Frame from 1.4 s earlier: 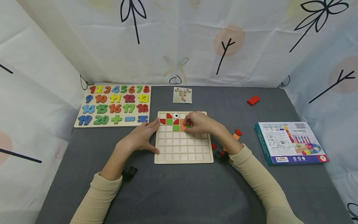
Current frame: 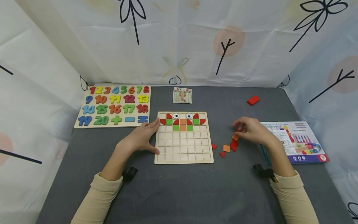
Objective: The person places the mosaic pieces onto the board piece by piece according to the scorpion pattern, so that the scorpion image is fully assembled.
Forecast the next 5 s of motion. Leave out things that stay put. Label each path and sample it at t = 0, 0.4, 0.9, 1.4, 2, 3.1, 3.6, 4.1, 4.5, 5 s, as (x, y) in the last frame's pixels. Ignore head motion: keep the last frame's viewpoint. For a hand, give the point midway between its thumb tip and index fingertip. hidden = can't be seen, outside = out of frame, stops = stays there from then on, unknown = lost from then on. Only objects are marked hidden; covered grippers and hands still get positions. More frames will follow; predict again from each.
red quarter-circle tile: (238, 132) (238, 131) (238, 131) (229, 128) (207, 132) (190, 134) stops
right hand: (234, 131) (237, 133) (237, 133) (228, 131) (206, 134) (188, 135) (192, 133) (212, 135) (229, 142) (233, 144)

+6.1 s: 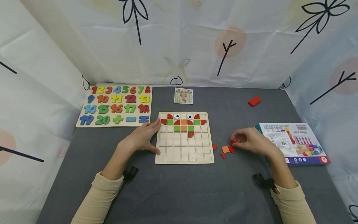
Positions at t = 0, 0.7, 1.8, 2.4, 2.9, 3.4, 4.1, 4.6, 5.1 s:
red quarter-circle tile: (233, 142) (199, 136) (178, 135) stops
orange square tile: (236, 136) (236, 136) (236, 136) (236, 136) (236, 136) (235, 136) (235, 135) (232, 135) (211, 134)
right hand: (232, 145) (198, 139) (175, 134) (174, 137) (179, 137) (202, 140) (232, 138) (230, 137) (209, 136)

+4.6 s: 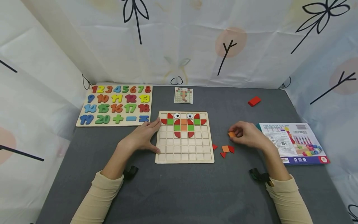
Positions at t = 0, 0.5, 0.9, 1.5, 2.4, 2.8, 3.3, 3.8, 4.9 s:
orange square tile: (232, 134) (211, 134) (191, 135) (184, 134) stops
orange square tile: (225, 149) (225, 149) (225, 149) hidden hidden (225, 148) (223, 147) (210, 143) (185, 142)
right hand: (231, 137) (209, 136) (189, 136) (182, 136) (214, 145) (224, 150) (223, 148) (208, 144) (183, 143)

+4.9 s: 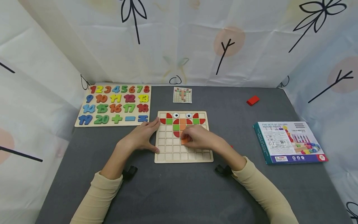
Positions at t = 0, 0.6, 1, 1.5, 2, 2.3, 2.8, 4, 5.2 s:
red quarter-circle tile: (232, 147) (232, 147) (232, 147) (232, 147) (232, 147) (230, 148) (218, 144) (184, 148) (184, 148)
right hand: (182, 142) (182, 144) (189, 145) (210, 145) (227, 149) (229, 150) (217, 147) (183, 150) (213, 148)

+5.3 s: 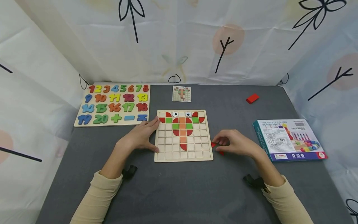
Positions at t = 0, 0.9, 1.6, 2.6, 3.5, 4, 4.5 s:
small red triangle tile: (213, 145) (213, 145) (208, 142) (191, 149) stops
right hand: (214, 147) (212, 147) (208, 144) (191, 149) (213, 152) (220, 155) (219, 155)

